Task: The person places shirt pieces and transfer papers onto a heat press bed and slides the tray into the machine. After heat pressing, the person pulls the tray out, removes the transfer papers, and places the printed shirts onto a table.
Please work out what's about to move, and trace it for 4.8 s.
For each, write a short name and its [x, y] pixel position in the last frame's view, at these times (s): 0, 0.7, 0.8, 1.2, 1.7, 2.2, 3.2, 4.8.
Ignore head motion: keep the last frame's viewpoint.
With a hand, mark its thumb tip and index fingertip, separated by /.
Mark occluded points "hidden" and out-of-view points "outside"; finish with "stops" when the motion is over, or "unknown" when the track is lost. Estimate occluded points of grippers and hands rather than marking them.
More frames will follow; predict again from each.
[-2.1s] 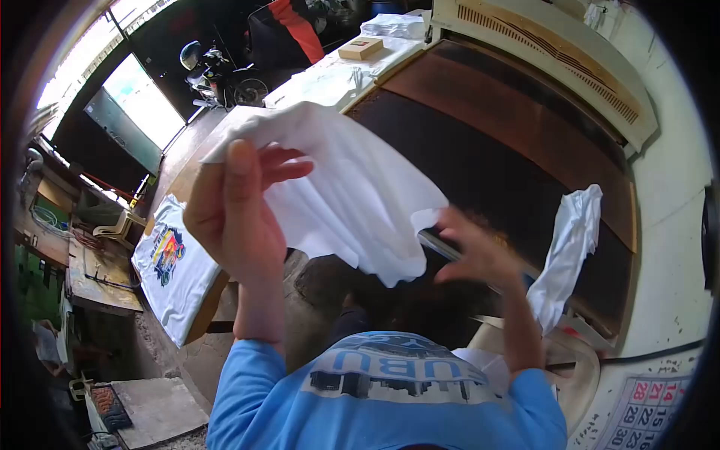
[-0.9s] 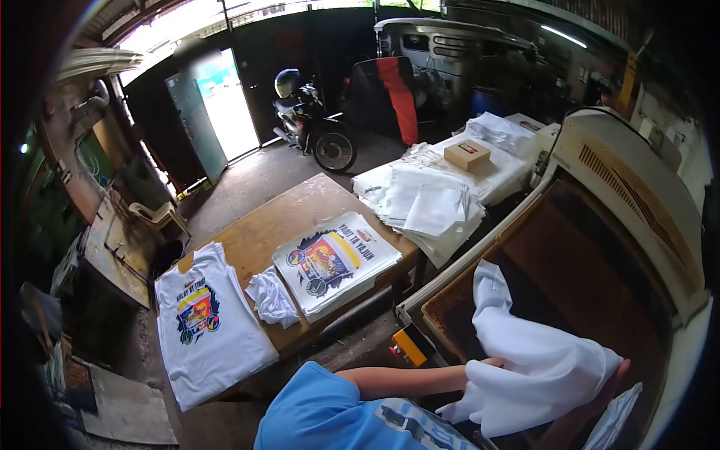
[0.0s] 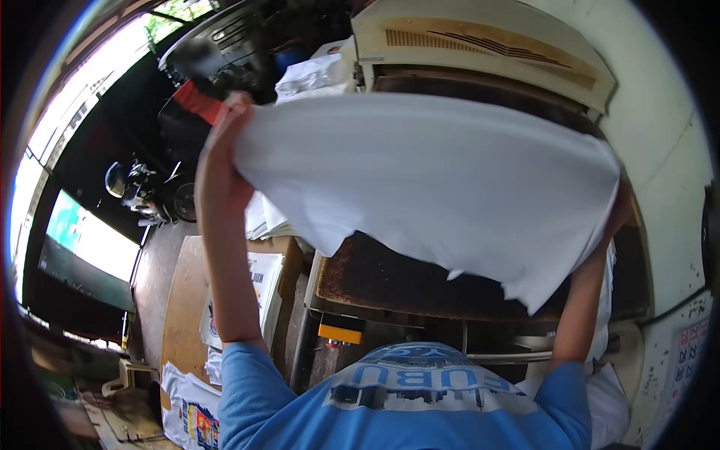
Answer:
white shirt piece: [433, 180] [431, 136] [425, 155] [452, 141] [446, 60] [444, 140] [446, 173] [602, 170]
left hand: [238, 109]/[244, 96] [233, 90]/[235, 60] [228, 94]/[227, 62] [299, 66]/[306, 62] [332, 39]/[325, 24] [367, 154]/[361, 143] [356, 221]/[352, 209] unknown
right hand: [614, 183]/[601, 155] [641, 142]/[625, 125] [634, 139]/[620, 123] [586, 83]/[578, 84] [563, 71]/[560, 71] [524, 165]/[527, 174] [533, 232]/[540, 235] [629, 331]/[629, 329]

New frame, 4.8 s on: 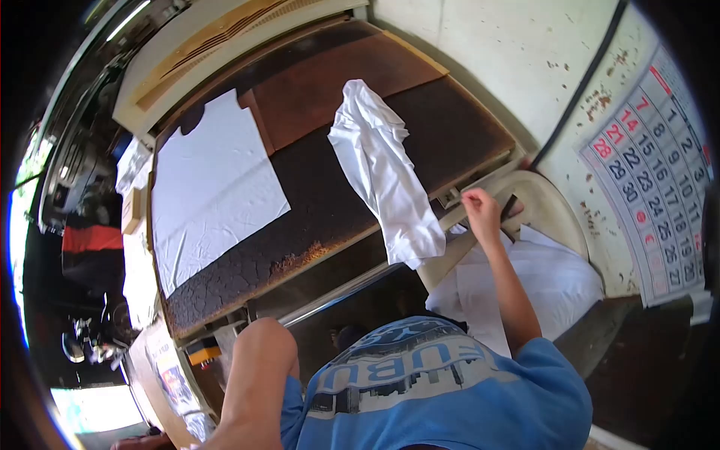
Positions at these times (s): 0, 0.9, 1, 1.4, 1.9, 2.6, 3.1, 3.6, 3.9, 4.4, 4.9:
white shirt piece: [382, 169] [369, 157] [351, 161] [317, 118] [291, 188] [336, 88] [305, 7] [343, 85] [344, 88] [355, 91] [341, 104]
right hand: [471, 199]/[470, 196] [461, 116]/[452, 113] [458, 108]/[449, 107] [511, 34]/[489, 26] [470, 61]/[451, 54] outside outside [419, 59]/[425, 64] [438, 83]/[445, 86] [458, 83]/[466, 87] [444, 90]/[444, 84]

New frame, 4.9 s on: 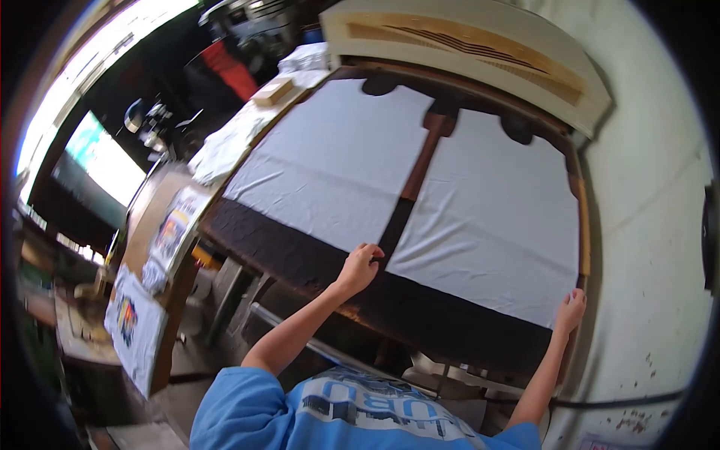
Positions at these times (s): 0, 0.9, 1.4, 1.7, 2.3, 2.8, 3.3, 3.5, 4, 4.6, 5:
white shirt piece: [495, 214] [474, 209] stops
printed transfer paper: hidden hidden hidden hidden hidden hidden hidden hidden hidden [192, 179] [191, 163]
printed transfer paper: [178, 225] [178, 225] [178, 225] [177, 226] [181, 224] [178, 226] [176, 226] [173, 215] [135, 204] [201, 229] [211, 203]
left hand: [374, 263]/[379, 254] [167, 298]/[168, 294] [164, 257]/[165, 254] [176, 259]/[177, 250] [176, 258]/[180, 248] [169, 255]/[172, 249] [168, 252]/[167, 249] [156, 234]/[154, 233] [104, 198]/[109, 197] [181, 202]/[185, 191] [200, 237]/[202, 209]
right hand: [569, 296]/[574, 291] [221, 264]/[218, 262] [196, 221]/[193, 220] [190, 242]/[188, 238] [176, 265]/[176, 263] [175, 269]/[175, 267] [171, 270]/[170, 267] [169, 267]/[168, 265] [150, 248]/[154, 254] [199, 184]/[210, 174] [197, 163]/[193, 162]

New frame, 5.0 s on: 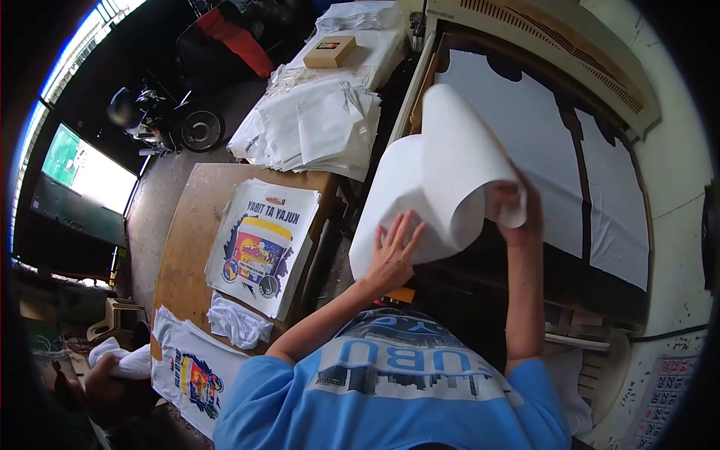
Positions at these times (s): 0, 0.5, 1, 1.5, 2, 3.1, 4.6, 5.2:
printed transfer paper: [472, 157] [511, 165] [453, 209] [451, 224] [476, 243] [502, 138] [507, 120] [508, 119]
printed transfer paper: [399, 208] [385, 204] [268, 242] [245, 253] [241, 240] [296, 160] [325, 157] [323, 157]
left hand: [408, 266]/[421, 226] [330, 228]/[342, 206] [239, 289]/[237, 271] [233, 296]/[234, 289] [252, 294]/[255, 283] [303, 226]/[296, 218] [322, 220]/[317, 209] [323, 221]/[317, 210]
right hand: [517, 168]/[501, 162] [598, 198]/[590, 180] [477, 252]/[482, 236] [456, 273]/[481, 266] [513, 282]/[528, 273] [549, 159]/[555, 151] [531, 143]/[539, 133] unknown

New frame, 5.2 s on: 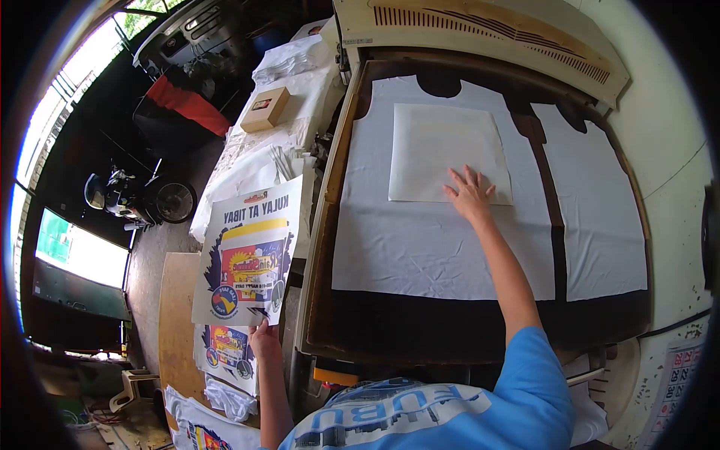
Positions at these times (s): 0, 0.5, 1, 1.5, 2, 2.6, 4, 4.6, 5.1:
printed transfer paper: [250, 259] [259, 258] [279, 277] [240, 324] [228, 400] [236, 449] outside outside outside
left hand: [264, 320]/[257, 310] [267, 325]/[257, 311] [263, 346]/[262, 336] [224, 368]/[217, 355] [194, 375]/[216, 365] [228, 431]/[228, 413] [224, 449]/[238, 444] outside/[242, 447] outside/[234, 445]

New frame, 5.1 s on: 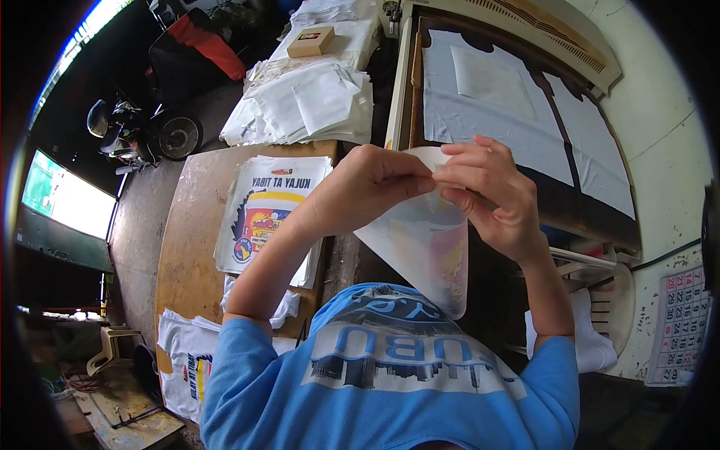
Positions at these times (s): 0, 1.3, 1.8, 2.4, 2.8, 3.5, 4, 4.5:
printed transfer paper: [428, 236] [610, 261] [632, 329] [637, 325] [659, 298] [655, 257] [645, 165] [608, 129]
left hand: [428, 187]/[426, 188] [563, 332]/[580, 328] [607, 359]/[617, 356] [643, 316]/[657, 306] [640, 278]/[631, 264] [642, 232]/[641, 212] [633, 144]/[631, 131] [593, 131]/[588, 121]
right hand: [451, 193]/[449, 179] [597, 324]/[600, 336] [616, 357]/[620, 357] [646, 350]/[648, 349] [675, 326]/[674, 324] [671, 268]/[672, 252] [662, 176]/[663, 168] [624, 152]/[624, 151]

